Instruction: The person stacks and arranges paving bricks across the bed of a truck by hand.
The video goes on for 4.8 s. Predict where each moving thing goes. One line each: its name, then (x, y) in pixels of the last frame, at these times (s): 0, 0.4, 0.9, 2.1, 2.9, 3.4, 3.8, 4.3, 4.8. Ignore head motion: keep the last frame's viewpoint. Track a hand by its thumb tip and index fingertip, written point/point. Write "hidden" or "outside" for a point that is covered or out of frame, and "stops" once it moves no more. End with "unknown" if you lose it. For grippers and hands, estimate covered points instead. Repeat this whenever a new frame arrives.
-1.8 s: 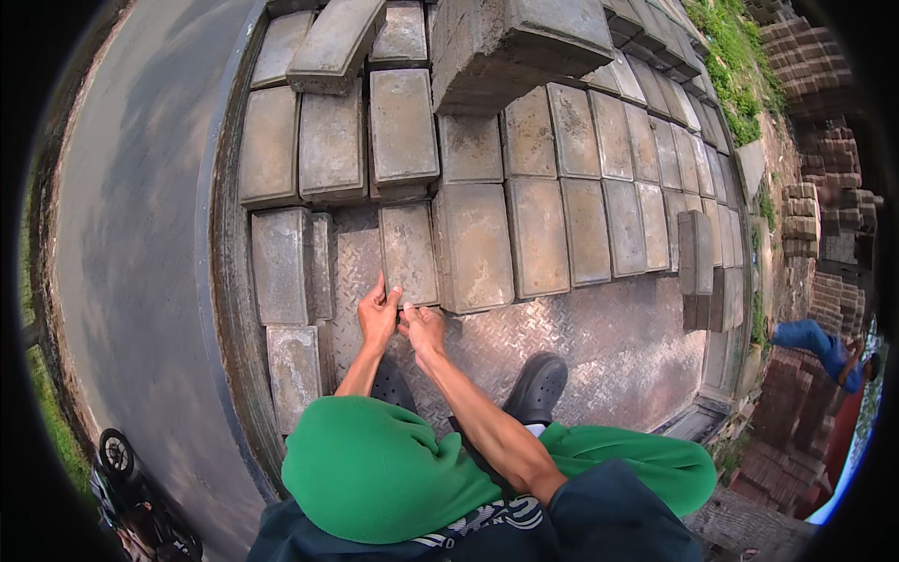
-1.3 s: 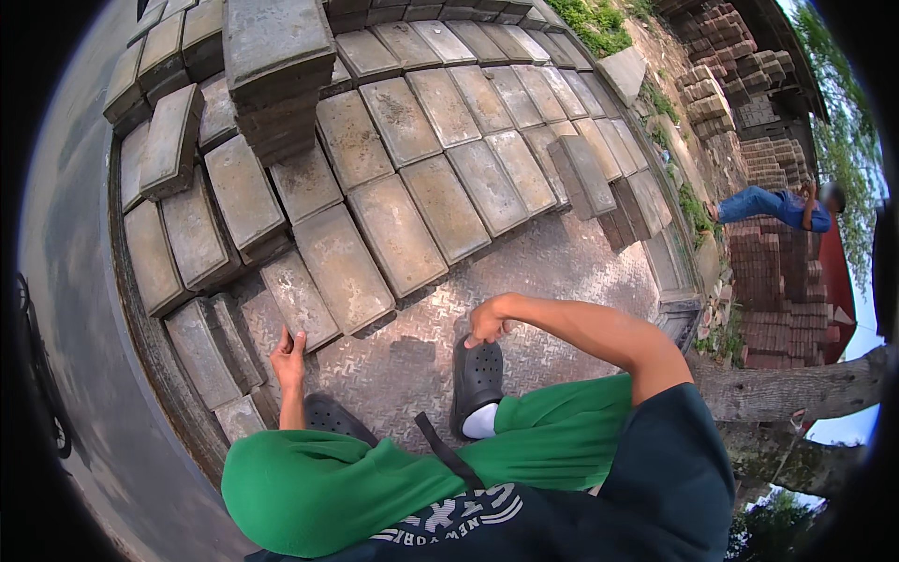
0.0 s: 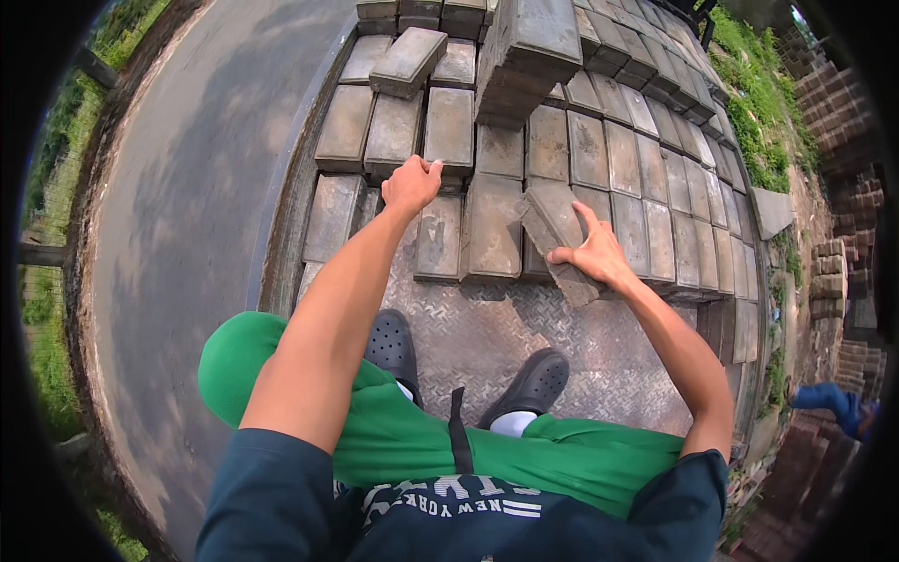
gray-brown paving brick: (559, 242) (400, 255) (418, 240) (440, 240) (439, 227) stops
gray paving brick: (541, 31) (541, 31) (541, 31) (541, 31) (541, 31) (536, 9) (548, 9) (584, 78) (489, 243)
left hand: (437, 164)/(424, 171) (401, 203)/(378, 223) (418, 217)/(392, 211) unknown
right hand: (560, 261)/(583, 206) (386, 266)/(429, 225) (393, 289)/(419, 280) (425, 280)/(421, 288) (424, 269)/(427, 285) (525, 43)/(580, 42) (515, 31)/(586, 8) (564, 65)/(577, 71) (481, 255)/(505, 225)

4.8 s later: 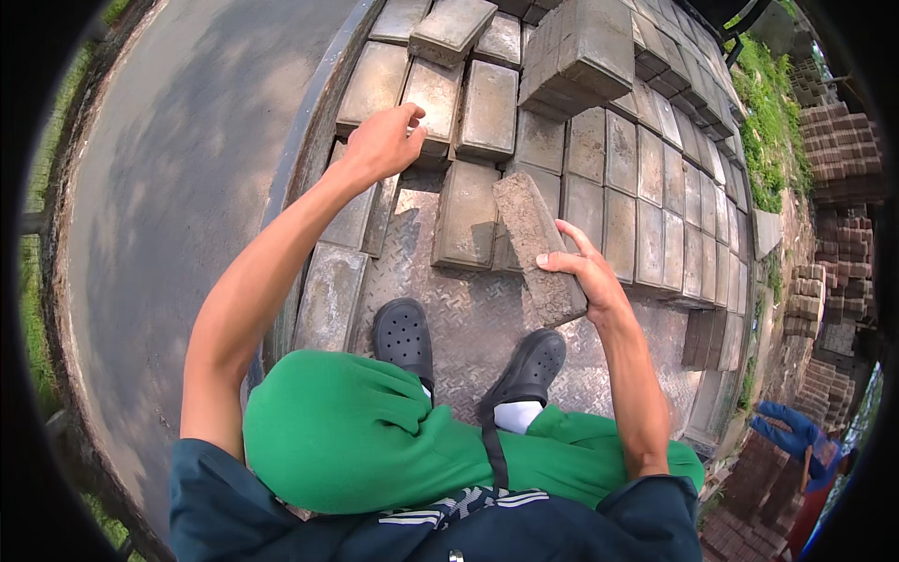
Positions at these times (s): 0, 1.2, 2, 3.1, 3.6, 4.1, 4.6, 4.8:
gray paving brick: (539, 246) (416, 249) (488, 208) (478, 203) stops
left hand: (424, 134)/(416, 119) (254, 267)/(234, 253) (415, 237)/(404, 208) (455, 250)/(450, 231) (363, 316)/(323, 278) (355, 302)/(313, 267) (312, 354)/(305, 365) (311, 334)/(315, 340)
right hand: (540, 262)/(551, 226) (416, 236)/(417, 241) (478, 218)/(524, 191) (404, 190)/(418, 183) (361, 252)/(379, 265) (354, 249)/(362, 270) (345, 260)/(364, 258) (350, 257)/(364, 261)

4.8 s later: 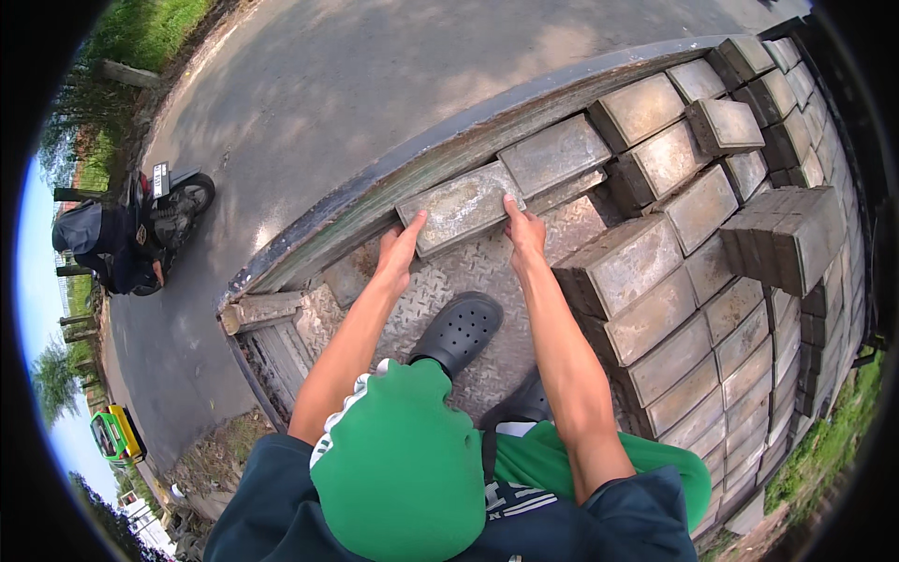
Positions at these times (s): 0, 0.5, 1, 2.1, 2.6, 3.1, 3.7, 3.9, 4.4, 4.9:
white-stained paving brick: (459, 208) (419, 232) (405, 236) stops
light gray paving brick: (553, 156) (553, 156) (552, 160) (561, 211) (656, 297) (659, 323) (659, 314) stops
dark brownish paving brick: hidden hidden hidden (540, 170) (553, 180) (554, 176) (555, 172) (560, 167) (557, 172) (550, 167)
left hand: (420, 214)/(413, 223) (387, 248)/(383, 253) (387, 264)/(346, 241) (471, 230)/(472, 226) (568, 213)/(593, 196) (565, 199)/(589, 168) (559, 205)/(547, 143) (561, 201)/(549, 139) (560, 204)/(551, 144) (558, 199)/(545, 138)
right hand: (505, 199)/(508, 214) (476, 221)/(481, 230) (541, 168)/(540, 193) (577, 229)/(573, 231) (658, 328)/(652, 324) (655, 345)/(650, 357) (660, 335)/(670, 355) (663, 335)/(671, 354) (662, 332)/(681, 353) (633, 314)/(686, 345)

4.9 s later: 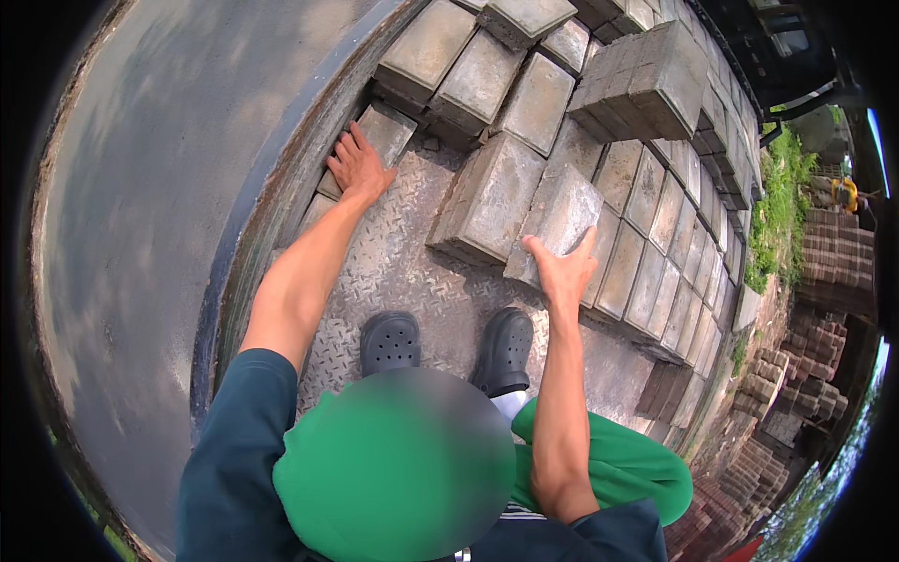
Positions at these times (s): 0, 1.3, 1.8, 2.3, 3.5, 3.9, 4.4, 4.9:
light gray paving brick: (558, 228) (374, 236) (390, 244) (386, 226) (405, 215) (412, 203) (425, 176) (418, 181)
left hand: (396, 172)/(351, 123) (372, 259)/(365, 269) (380, 262)/(363, 265) (383, 256)/(360, 258) (380, 251)/(382, 261) (400, 239)/(400, 249) (416, 200)/(414, 218) (416, 208)/(404, 217)
right hand: (533, 241)/(600, 234) (413, 288)/(437, 279) (454, 300)/(458, 302) (435, 162)/(432, 155) (463, 327)/(472, 315) (413, 256)/(402, 265) (418, 223)/(410, 222) (409, 230)/(398, 229)

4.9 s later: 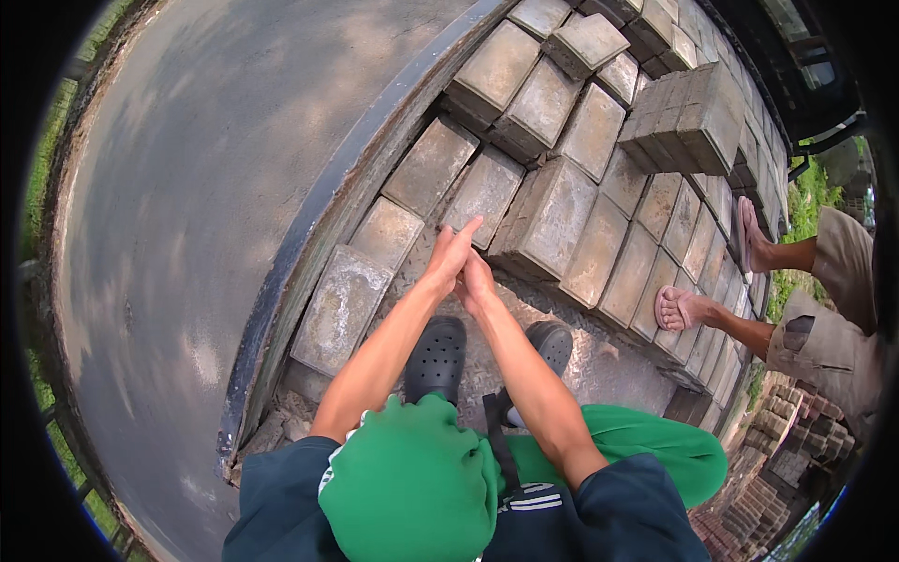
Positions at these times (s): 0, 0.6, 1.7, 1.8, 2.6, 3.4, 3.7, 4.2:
white-stained paving brick: (341, 311) (341, 313) (438, 246) (438, 241) (468, 218) (482, 194) (482, 193) (493, 190)
left hand: (471, 222)/(456, 230) (324, 354)/(305, 346) (398, 282)/(397, 270) (407, 277)/(396, 268) (457, 254)/(434, 245) (474, 216)/(462, 220) (471, 211)/(469, 216) (496, 217)/(467, 223)
right hand: (460, 243)/(449, 242) (361, 291)/(400, 265) (499, 223)/(528, 209) (515, 221)/(543, 207) (547, 245)/(562, 228) (525, 230)/(543, 212) (660, 143)/(683, 139) (770, 155)/(787, 185)

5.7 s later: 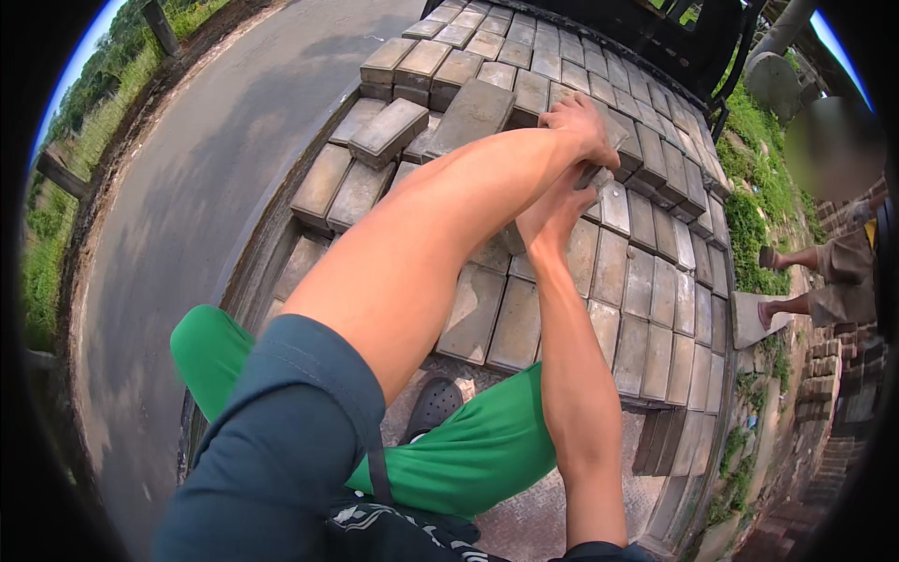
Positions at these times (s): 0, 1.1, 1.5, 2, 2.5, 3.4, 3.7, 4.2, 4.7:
tan paving brick: (587, 143) (335, 268) (345, 276) (342, 267) (335, 276) stops
dark gray paving brick: (471, 118) (471, 118) (471, 118) (471, 118) (479, 129) (421, 122) (310, 208) (269, 321) (272, 331)
left hand: (616, 167)/(576, 95) (364, 255)/(324, 225) (343, 255)/(348, 268) (343, 235)/(323, 229) (515, 126)/(457, 89) (448, 118)/(393, 90) (343, 207)/(305, 166) (293, 326)/(262, 278) (269, 361)/(240, 350)
right hand: (518, 175)/(595, 149) (317, 317)/(339, 284) (331, 328)/(339, 292) (356, 285)/(371, 260) (443, 185)/(492, 158) (396, 181)/(444, 132) (311, 262)/(344, 212) (263, 345)/(286, 340) (274, 351)/(288, 346)

